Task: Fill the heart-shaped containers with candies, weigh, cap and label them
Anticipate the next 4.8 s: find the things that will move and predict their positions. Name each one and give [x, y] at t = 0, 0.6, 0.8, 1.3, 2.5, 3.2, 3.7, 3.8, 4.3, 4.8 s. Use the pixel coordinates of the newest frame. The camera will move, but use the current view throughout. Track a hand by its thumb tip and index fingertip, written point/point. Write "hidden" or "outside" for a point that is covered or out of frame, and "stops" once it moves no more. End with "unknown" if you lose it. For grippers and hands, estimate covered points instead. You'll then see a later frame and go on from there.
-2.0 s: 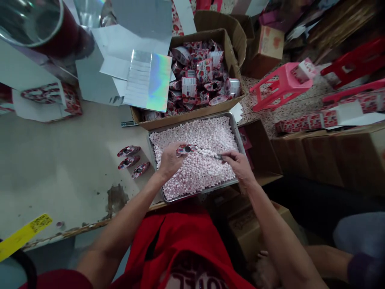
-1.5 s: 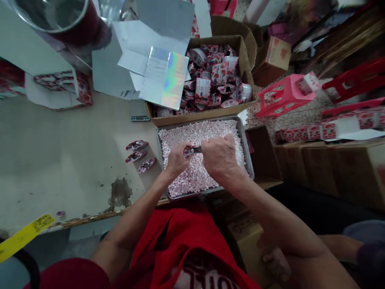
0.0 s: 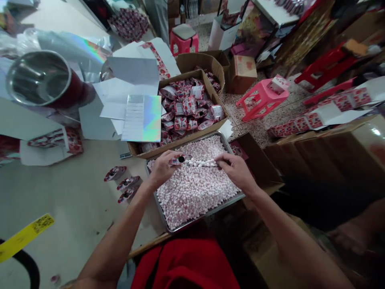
narrow metal scoop: [203, 164] [218, 167] [205, 169] [194, 173] [199, 173] [208, 172] [197, 169] [198, 171] [219, 167] [204, 176]
red and white heart-shaped container: [177, 161] [181, 171] [172, 171] [177, 174] hidden [106, 201] stops
red and white heart-shaped container: hidden hidden hidden hidden hidden [176, 131] [179, 173] [179, 175] [174, 177] [179, 182]
left hand: [179, 164]/[183, 155] [179, 177]/[181, 170] [172, 176]/[172, 169] [177, 180]/[181, 172] [119, 171]/[117, 164] [177, 132]/[177, 124] [174, 173]/[177, 170] [175, 175]/[177, 173] [173, 176]/[177, 175] [176, 180]/[178, 180]
right hand: [219, 162]/[214, 163] [226, 166]/[221, 167] [211, 171]/[206, 171] [206, 170]/[202, 171] [203, 177]/[198, 177] [220, 173]/[217, 175] [208, 165]/[203, 167] [207, 166]/[202, 169] [226, 166]/[221, 166] [212, 175]/[210, 175]

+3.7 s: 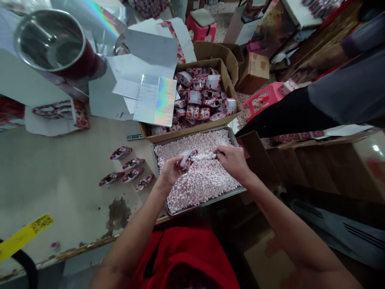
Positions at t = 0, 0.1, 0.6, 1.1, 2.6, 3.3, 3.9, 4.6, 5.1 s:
narrow metal scoop: [207, 157] [208, 159] [225, 159] [212, 165] [208, 165] [227, 159] [209, 164] [206, 166] [204, 168]
red and white heart-shaped container: [187, 159] [187, 161] [181, 163] [185, 168] [122, 189] stops
red and white heart-shaped container: hidden hidden hidden hidden hidden [195, 129] [193, 165] [184, 170] [190, 169]
left hand: [183, 158]/[186, 156] [183, 160]/[185, 159] [181, 162]/[185, 161] [183, 166]/[185, 166] [117, 177]/[115, 180] [197, 132]/[202, 122] [191, 170]/[196, 162] [181, 178]/[184, 168] [190, 176]/[192, 167]
right hand: [219, 154]/[213, 155] [218, 154]/[212, 156] [233, 158]/[227, 159] [220, 164]/[217, 165] [212, 167]/[205, 165] [240, 163]/[232, 161] [220, 160]/[214, 162] [209, 166]/[206, 166] [217, 163]/[214, 165]

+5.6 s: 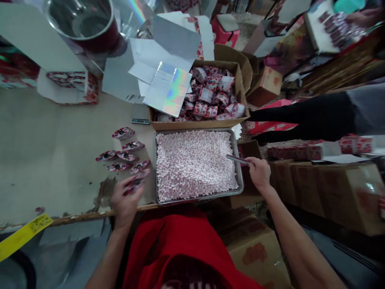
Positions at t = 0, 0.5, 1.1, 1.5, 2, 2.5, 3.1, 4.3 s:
narrow metal scoop: [239, 160] [215, 155] [228, 151] [215, 151] [226, 157] [203, 163] [199, 165] [219, 170]
red and white heart-shaped container: [134, 185] [112, 183] stops
red and white heart-shaped container: hidden hidden [213, 107] [198, 149] [193, 155] [175, 158] [188, 166] [174, 169]
left hand: [142, 184]/[135, 178] [151, 150]/[152, 145] [213, 114]/[217, 98] [197, 153]/[205, 142] [191, 160]/[195, 151] [172, 163]/[177, 156] [185, 169]/[188, 165] [167, 175]/[174, 168]
right hand: [250, 161]/[246, 160] [215, 158]/[211, 157] [240, 154]/[235, 153] [229, 149]/[222, 149] [240, 162]/[233, 160] [212, 164]/[210, 164] [209, 162]/[205, 165] [227, 172]/[228, 172]

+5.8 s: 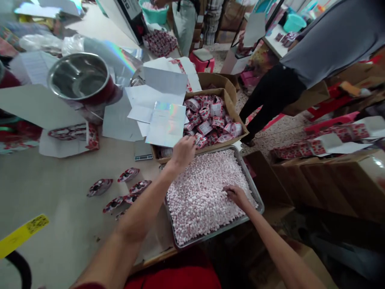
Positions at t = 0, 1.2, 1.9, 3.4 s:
narrow metal scoop: [225, 191] [223, 184] [220, 181] [195, 211]
red and white heart-shaped container: [199, 141] [207, 185] [196, 182] [144, 255]
left hand: [190, 148]/[192, 143] [209, 189]/[212, 181] [194, 188]/[198, 179] [149, 256]/[144, 248]
right hand: [227, 192]/[223, 192] [237, 183]/[232, 184] [230, 182]/[226, 182] [191, 225]/[192, 223]

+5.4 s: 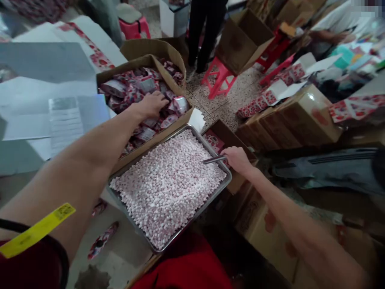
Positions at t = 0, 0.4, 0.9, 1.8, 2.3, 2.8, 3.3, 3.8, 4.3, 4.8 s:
narrow metal scoop: [215, 160] [190, 169] [174, 176] [185, 172] [172, 179] [165, 190] [199, 170] [223, 161] [185, 171] [186, 177]
red and white heart-shaped container: hidden [128, 127] [153, 182] [153, 189] [148, 186] [156, 189] [153, 193] [40, 277] hidden hidden
left hand: [163, 106]/[162, 103] [145, 132]/[139, 119] [151, 192]/[155, 179] [151, 199]/[154, 186] [146, 198]/[149, 186] [154, 201]/[157, 189] [152, 205]/[148, 195] [38, 288]/outside [58, 228]/[42, 225] [165, 128]/[162, 126]
right hand: [224, 156]/[220, 158] [193, 172]/[188, 173] [187, 170]/[184, 174] [187, 172]/[183, 174] [184, 175]/[184, 175] [174, 184]/[172, 186] [213, 171]/[210, 168] [231, 161]/[230, 161] [184, 173]/[182, 175] [195, 175]/[193, 177]

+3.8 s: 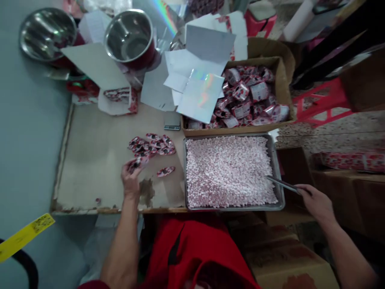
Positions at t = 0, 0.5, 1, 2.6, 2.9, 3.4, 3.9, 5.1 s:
narrow metal scoop: [284, 185] [240, 168] [246, 172] [242, 180] [243, 170] [242, 176] hidden [244, 165]
red and white heart-shaped container: hidden hidden [255, 117] [214, 160] [220, 166] [207, 176] [160, 182] hidden
left hand: [142, 169]/[135, 164] [166, 145]/[161, 139] [253, 124]/[251, 121] [216, 165]/[217, 158] [221, 168]/[225, 162] [208, 180]/[207, 174] [163, 184]/[155, 182] [218, 167]/[228, 161]
right hand: [296, 190]/[293, 189] [239, 169]/[236, 169] [257, 176]/[252, 176] [249, 180]/[244, 180] [259, 173]/[252, 172] [268, 181]/[258, 180] unknown

